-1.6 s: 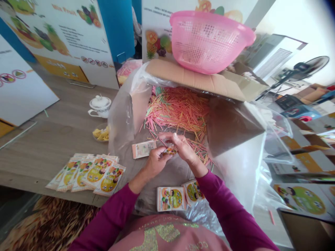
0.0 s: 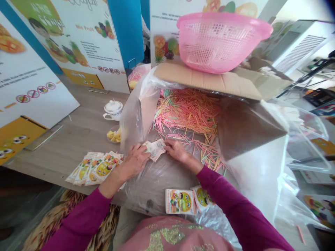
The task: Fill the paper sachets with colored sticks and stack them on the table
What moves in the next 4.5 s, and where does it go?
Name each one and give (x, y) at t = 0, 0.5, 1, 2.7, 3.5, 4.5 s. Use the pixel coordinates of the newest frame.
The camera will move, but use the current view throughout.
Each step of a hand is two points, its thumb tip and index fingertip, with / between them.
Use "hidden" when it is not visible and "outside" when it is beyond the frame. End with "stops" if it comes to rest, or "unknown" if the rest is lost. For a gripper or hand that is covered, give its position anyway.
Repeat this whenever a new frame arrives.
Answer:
fruit-print paper sachet: hidden (153, 147) (152, 148) (152, 148) (167, 144) (168, 155)
bunch of colored sticks: hidden hidden hidden (212, 112) (192, 136) (171, 153)
left hand: (146, 157)/(150, 158) (149, 153)/(151, 157) (149, 152)/(151, 156) (151, 151)/(152, 152) (170, 148)/(169, 149) (177, 157)/(176, 158)
right hand: (165, 148)/(164, 149) (163, 150)/(164, 151) (187, 120)/(183, 122) (200, 108)/(205, 115) (194, 124)/(174, 131) (172, 151)/(169, 149)

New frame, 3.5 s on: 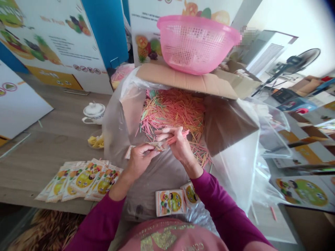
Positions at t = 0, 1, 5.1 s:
fruit-print paper sachet: (156, 146) (156, 158) hidden
bunch of colored sticks: (178, 137) (159, 156) hidden
left hand: (158, 151)/(157, 151) (166, 159)/(165, 160) (140, 154)/(143, 153)
right hand: (179, 125)/(161, 133) (159, 153)/(157, 151) (180, 118)/(183, 119)

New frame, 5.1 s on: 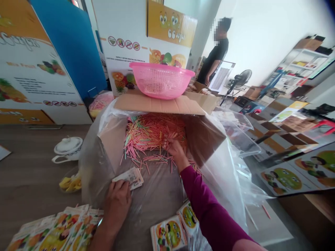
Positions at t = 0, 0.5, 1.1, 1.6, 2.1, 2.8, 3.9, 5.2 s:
fruit-print paper sachet: (128, 178) (128, 178) (128, 178) (128, 178) (141, 176) (140, 175) (140, 207) (125, 234)
bunch of colored sticks: (170, 142) (170, 139) (159, 174) (160, 169) (155, 169) (144, 170) (138, 202) (128, 232)
left hand: (127, 185)/(130, 183) (124, 182)/(126, 188) (125, 182)/(126, 186) (125, 186)/(130, 184) (136, 184)/(136, 188) (144, 181)/(143, 179) (141, 207)/(143, 206) (120, 233)/(125, 228)
right hand: (164, 137)/(166, 138) (165, 133)/(161, 142) (151, 177)/(153, 181) (151, 173)/(147, 170) unknown

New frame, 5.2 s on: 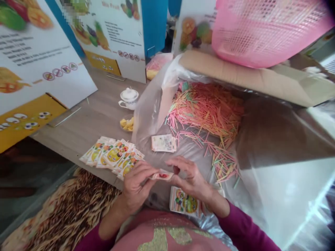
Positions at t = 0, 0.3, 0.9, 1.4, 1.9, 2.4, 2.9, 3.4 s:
fruit-print paper sachet: (162, 176) (166, 177) (180, 175) (171, 181) (170, 192) (165, 183) (166, 183) (163, 178)
bunch of colored sticks: (163, 176) (166, 178) hidden hidden (174, 174) (165, 176) (164, 177) (173, 175)
left hand: (158, 173)/(162, 172) (159, 174)/(166, 168) (184, 185)/(179, 183) (175, 194)/(177, 172) (174, 188)/(169, 191) (167, 182)/(166, 181) (169, 183)/(169, 184) (170, 181)/(170, 177)
right hand: (169, 176)/(165, 166) (174, 173)/(163, 175) (198, 153)/(181, 151) (189, 156)/(179, 156) (184, 165)/(172, 160) (168, 180)/(164, 174) (164, 178)/(160, 175) (185, 171)/(176, 167)

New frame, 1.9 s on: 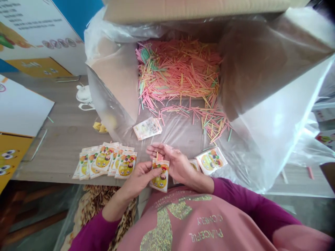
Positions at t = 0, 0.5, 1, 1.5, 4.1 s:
fruit-print paper sachet: (160, 175) (153, 169) (152, 170) (149, 166) hidden
bunch of colored sticks: (160, 158) (152, 162) (149, 165) (145, 164) hidden
left hand: (164, 170)/(163, 173) (157, 167)/(158, 166) (156, 168)/(160, 168) (156, 166)/(157, 162) (147, 134)/(152, 133)
right hand: (164, 145)/(153, 145) (153, 167)/(149, 163) (146, 167)/(143, 165) (153, 155)/(148, 154) (188, 85)/(198, 90)

